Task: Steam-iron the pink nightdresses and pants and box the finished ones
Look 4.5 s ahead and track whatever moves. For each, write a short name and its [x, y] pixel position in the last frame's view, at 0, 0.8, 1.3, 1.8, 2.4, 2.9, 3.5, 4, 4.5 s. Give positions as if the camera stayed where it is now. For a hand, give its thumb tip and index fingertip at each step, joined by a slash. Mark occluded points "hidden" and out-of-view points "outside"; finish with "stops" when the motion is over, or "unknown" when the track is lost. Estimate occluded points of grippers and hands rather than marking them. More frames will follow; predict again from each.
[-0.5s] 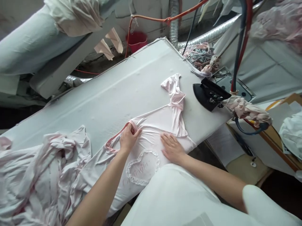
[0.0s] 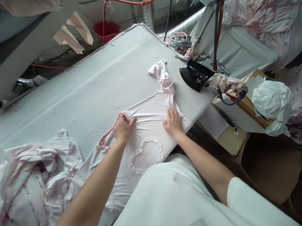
pink nightdress with lace heart: [142, 143] [144, 142] [143, 146] [143, 147] [138, 154] [137, 155] [141, 149] [143, 151] [142, 152]
black steam iron: [194, 76] [194, 76] [196, 80] [158, 122] [130, 117] [110, 148] [144, 106] [138, 104] [132, 103]
left hand: [135, 119]/[127, 118] [131, 118]/[130, 121] [122, 113]/[124, 115] [121, 113]/[124, 115] [94, 146]/[97, 147] [94, 146]/[93, 153] [120, 152]/[119, 143] [118, 156]/[119, 158] [104, 180]/[87, 184]
right hand: [163, 122]/[165, 111] [169, 89]/[169, 80] [187, 72]/[192, 77] [142, 125]/[147, 121] [112, 123]/[119, 119] [91, 158]/[100, 149] [128, 104]/[134, 97] unknown

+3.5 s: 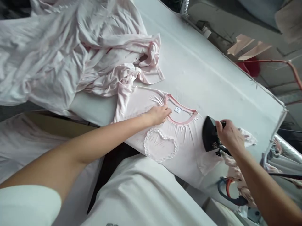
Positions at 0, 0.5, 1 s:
pink nightdress with lace heart: [163, 133] [167, 135] [159, 128]
black steam iron: [213, 135] [215, 129] [216, 124]
left hand: [163, 117]/[169, 113] [166, 122]/[166, 124] [137, 108]/[133, 95]

